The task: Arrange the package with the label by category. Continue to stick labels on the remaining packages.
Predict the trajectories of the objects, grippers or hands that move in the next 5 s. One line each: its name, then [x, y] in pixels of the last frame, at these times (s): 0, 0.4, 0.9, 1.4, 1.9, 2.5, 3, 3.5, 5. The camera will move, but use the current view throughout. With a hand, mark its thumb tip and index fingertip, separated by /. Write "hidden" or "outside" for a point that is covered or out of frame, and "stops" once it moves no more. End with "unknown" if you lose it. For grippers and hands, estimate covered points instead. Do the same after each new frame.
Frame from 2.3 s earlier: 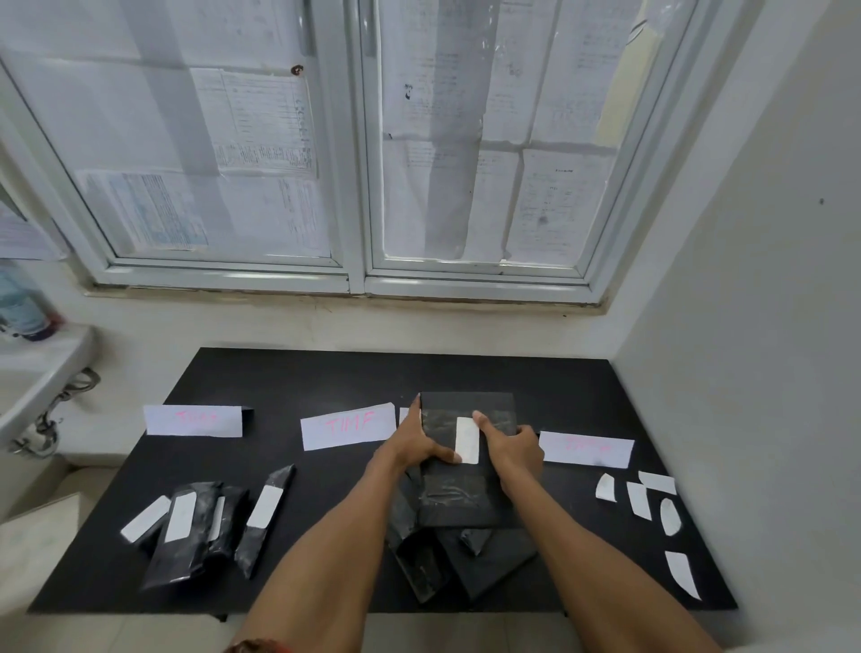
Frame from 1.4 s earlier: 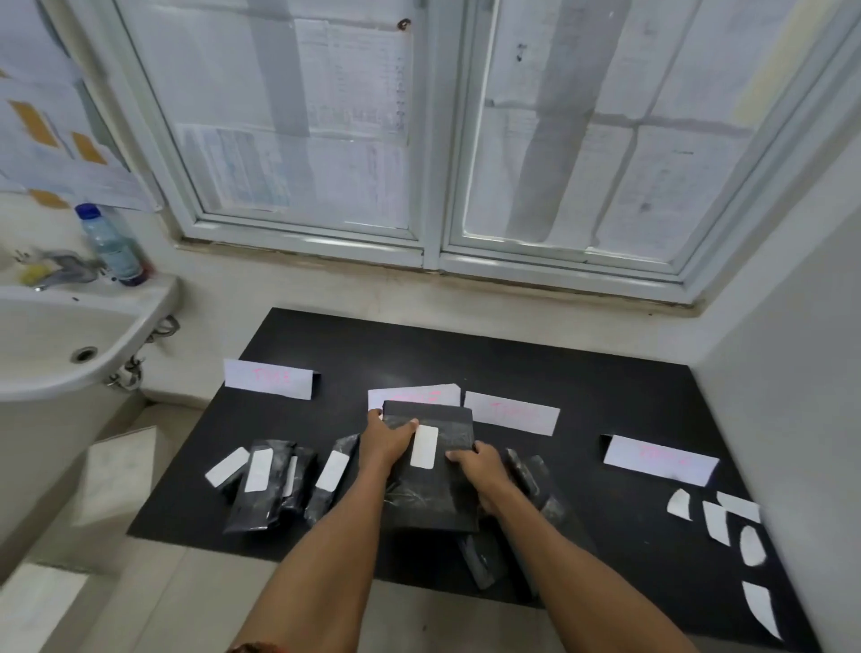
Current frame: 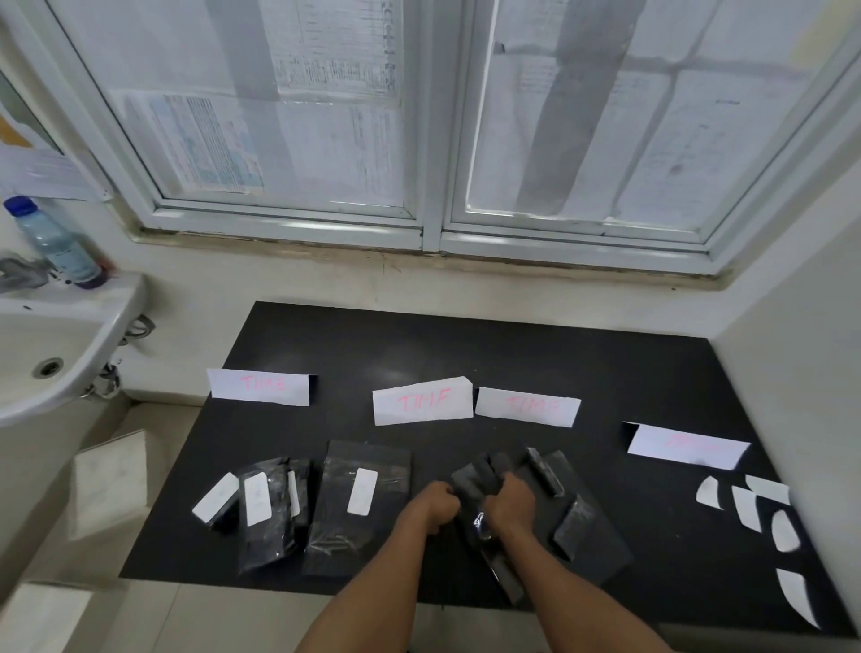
medium black wrapped package: [482, 487] [493, 481] [661, 492] [730, 542] [720, 539] [696, 494] [648, 455] [615, 470] [366, 499]
curved pointed white label: [796, 595] [796, 595] [796, 595] [796, 595] [792, 587] [724, 486] [662, 447] [618, 468] [364, 490]
left hand: [453, 508]/[458, 501] [483, 488]/[472, 487] [667, 502]/[651, 490] [752, 545]/[728, 522] [746, 543]/[737, 521] [718, 486]/[723, 477] [676, 456]/[675, 453] [636, 499]/[628, 463] [346, 517]/[346, 478]
right hand: [492, 498]/[496, 485] [515, 487]/[511, 475] [710, 514]/[704, 501] [833, 605]/[837, 588] [832, 586]/[820, 579] [766, 476]/[760, 477] [693, 450]/[695, 441] [653, 443]/[679, 432] [362, 521]/[384, 490]

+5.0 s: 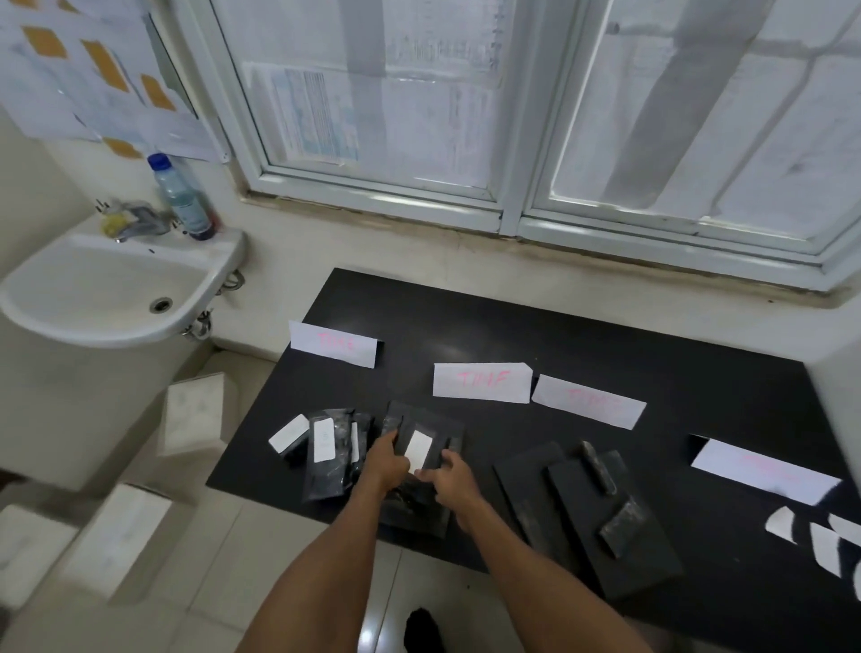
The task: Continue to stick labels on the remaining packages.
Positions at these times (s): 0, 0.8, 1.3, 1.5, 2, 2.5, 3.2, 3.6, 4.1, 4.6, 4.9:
small flat black package: [622, 526] [622, 526] [629, 517] [636, 516] [746, 512] [749, 508] [734, 467] [704, 458] [675, 450] [679, 450] [668, 452]
short tapered white label: [780, 524] [780, 524] [780, 524] [780, 524] [772, 518] [763, 523] [736, 452] [696, 448] [667, 444] [670, 440] [660, 444]
left hand: [401, 469]/[403, 436] [492, 448]/[481, 411] [642, 527]/[631, 527] [649, 533]/[639, 533] [756, 516]/[766, 513] [761, 507]/[761, 498] [744, 481]/[752, 467] [726, 462]/[715, 463] [687, 429]/[679, 444] [678, 479]/[689, 459] [660, 480]/[679, 459]
right hand: [415, 475]/[437, 453] [547, 472]/[556, 455] [646, 534]/[642, 530] [662, 539]/[649, 527] [822, 528]/[808, 509] [821, 522]/[801, 511] [784, 469]/[787, 476] [737, 468]/[741, 476] [702, 464]/[716, 481] [710, 460]/[715, 426] [697, 463]/[700, 423]

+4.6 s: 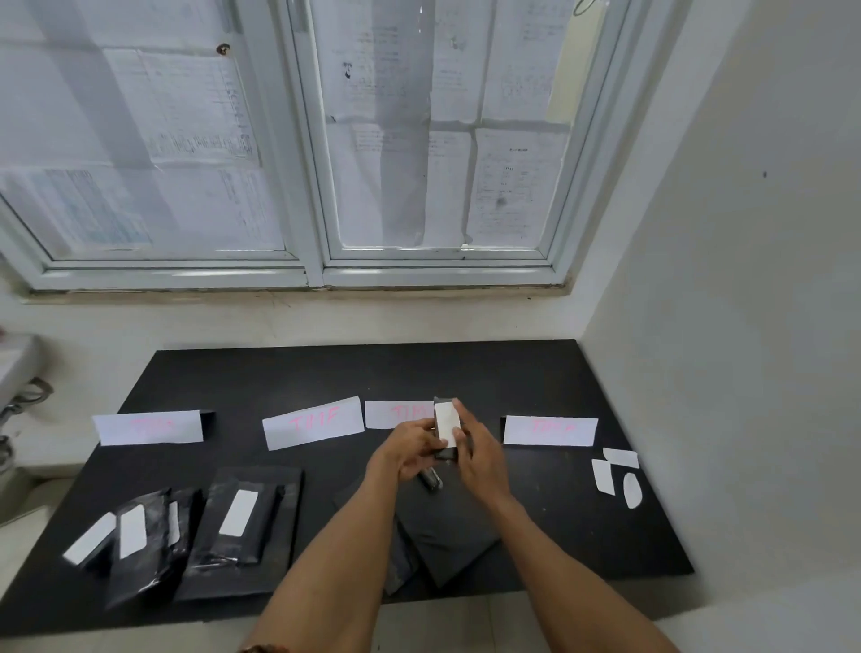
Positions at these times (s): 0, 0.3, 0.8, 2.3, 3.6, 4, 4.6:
small flat black package: [447, 428] [437, 432] [421, 428] [223, 520] stops
tiny narrow black package: [432, 478] [432, 478] [432, 478] [432, 478] [431, 476] [493, 453] [564, 470]
short tapered white label: [447, 423] [437, 428] [423, 424] [226, 511] stops
left hand: [443, 451]/[454, 433] [428, 456]/[443, 435] [424, 401]/[431, 416] [196, 523]/[206, 514] [393, 475]/[397, 468] [481, 455]/[490, 456] [573, 469]/[567, 457]
right hand: [456, 427]/[457, 399] [448, 433]/[444, 400] [424, 434]/[433, 397] [229, 537]/[222, 537] [443, 489]/[433, 482] [500, 461]/[503, 445] [633, 485]/[642, 483]

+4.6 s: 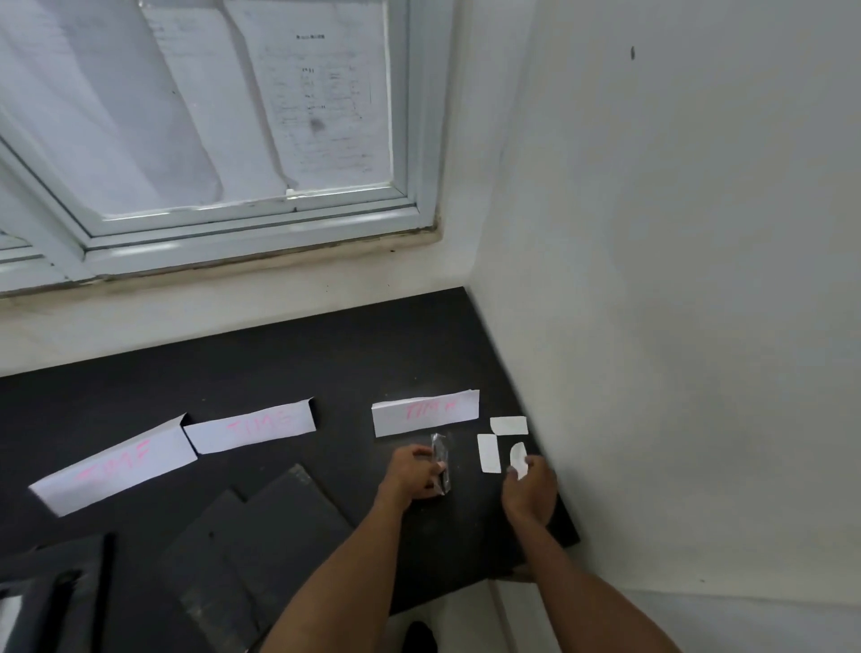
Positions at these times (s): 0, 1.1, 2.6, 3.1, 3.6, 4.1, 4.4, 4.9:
tiny narrow black package: [440, 463] [363, 445] [239, 453] [257, 468] [249, 476] [248, 465] [249, 467] [253, 473]
oval white label: [518, 460] [374, 438] [240, 450] [253, 468] [238, 477] [241, 464] [242, 467] [245, 474]
left hand: [442, 470]/[436, 455] [357, 469]/[366, 443] [200, 467]/[217, 463] [201, 496]/[206, 453] [189, 479]/[197, 474] [204, 509]/[212, 478] [202, 510]/[215, 476] [205, 510]/[220, 482]
right hand: [511, 471]/[523, 465] [375, 459]/[393, 438] [224, 496]/[235, 474] [245, 502]/[246, 456] [225, 510]/[219, 457] [240, 488]/[219, 462] [237, 495]/[232, 472] [226, 507]/[223, 484]

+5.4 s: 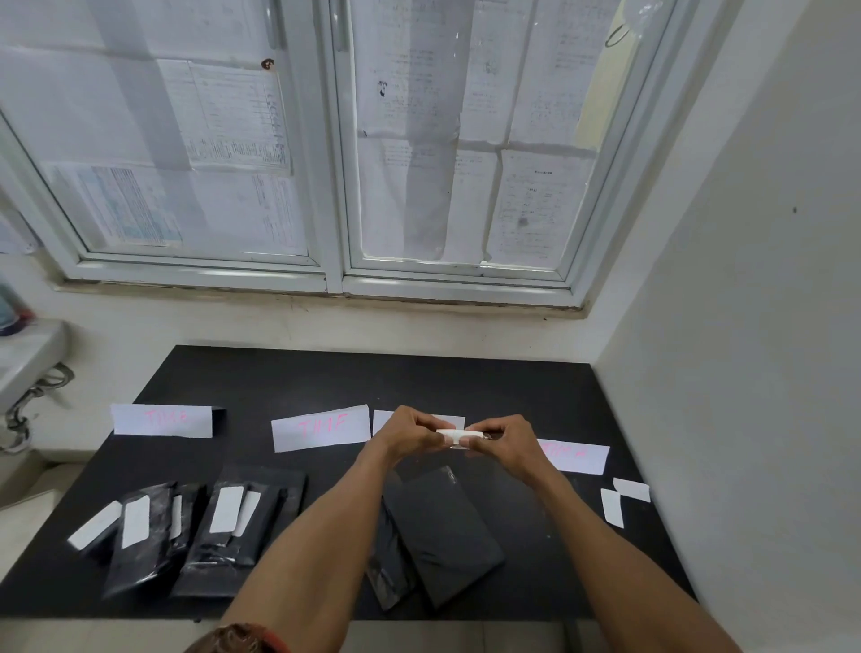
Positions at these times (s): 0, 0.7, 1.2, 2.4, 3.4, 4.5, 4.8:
tiny narrow black package: [460, 438] [325, 482] [189, 525] stops
large matte black package: [443, 535] [443, 535] [443, 535] [458, 529] [534, 479] [472, 440] [430, 437]
oval white label: [459, 436] [325, 479] [189, 522] stops
long white label: [612, 508] [612, 508] [612, 508] [612, 508] [609, 501] [467, 424] [423, 419]
left hand: [448, 440]/[455, 432] [307, 472]/[316, 457] [156, 518]/[178, 489] [434, 501]/[426, 505] [519, 445]/[518, 445] [452, 395]/[454, 404] [409, 389]/[416, 398]
right hand: [463, 442]/[464, 437] [325, 501]/[331, 496] [175, 537]/[187, 543] [473, 517]/[493, 516] [616, 497]/[616, 500] [472, 411]/[490, 409] [431, 398]/[489, 381]

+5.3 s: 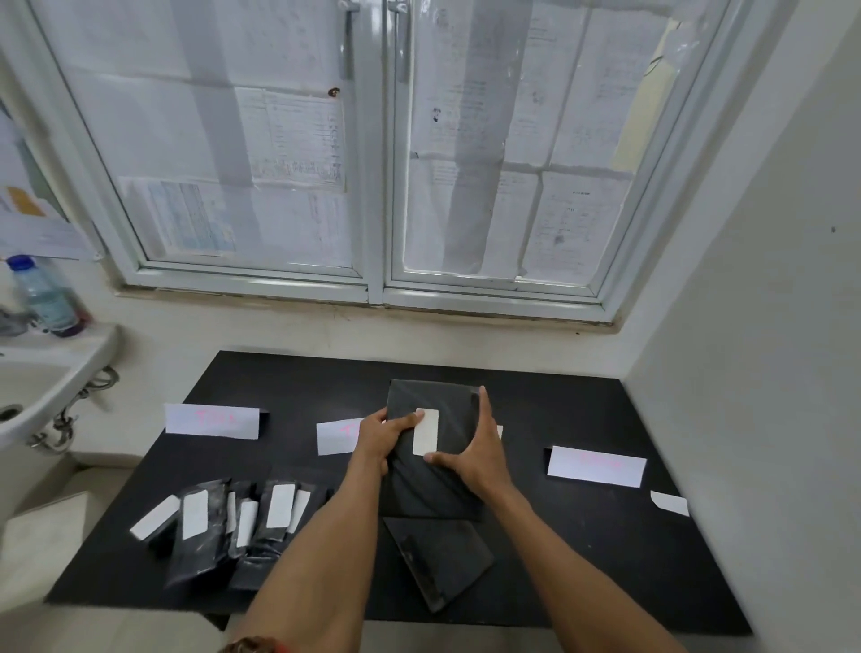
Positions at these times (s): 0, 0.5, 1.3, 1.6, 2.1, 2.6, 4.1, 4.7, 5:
large matte black package: [433, 448] [413, 446] [398, 464] [325, 471] [226, 497] [227, 493] [276, 478] hidden hidden
flat black rectangular package: [439, 556] [439, 556] [439, 556] [439, 556] [439, 556] [439, 556] [535, 467] [636, 451] [633, 447]
long white label: [425, 432] [409, 428] [392, 443] [315, 453] [212, 485] [217, 491] [265, 480] hidden hidden
left hand: [425, 416]/[416, 412] [407, 404]/[400, 412] [397, 416]/[393, 427] [320, 426]/[312, 440] [222, 477]/[196, 474] [236, 474]/[205, 466] [525, 457]/[527, 438] [626, 437]/[625, 430] [628, 432]/[618, 432]
right hand: [422, 455]/[483, 390] [400, 449]/[468, 387] [414, 408]/[466, 401] [356, 453]/[362, 454] [256, 533]/[263, 517] [278, 501]/[278, 498] [570, 479]/[563, 474] [694, 498]/[689, 489] [685, 502]/[683, 479]

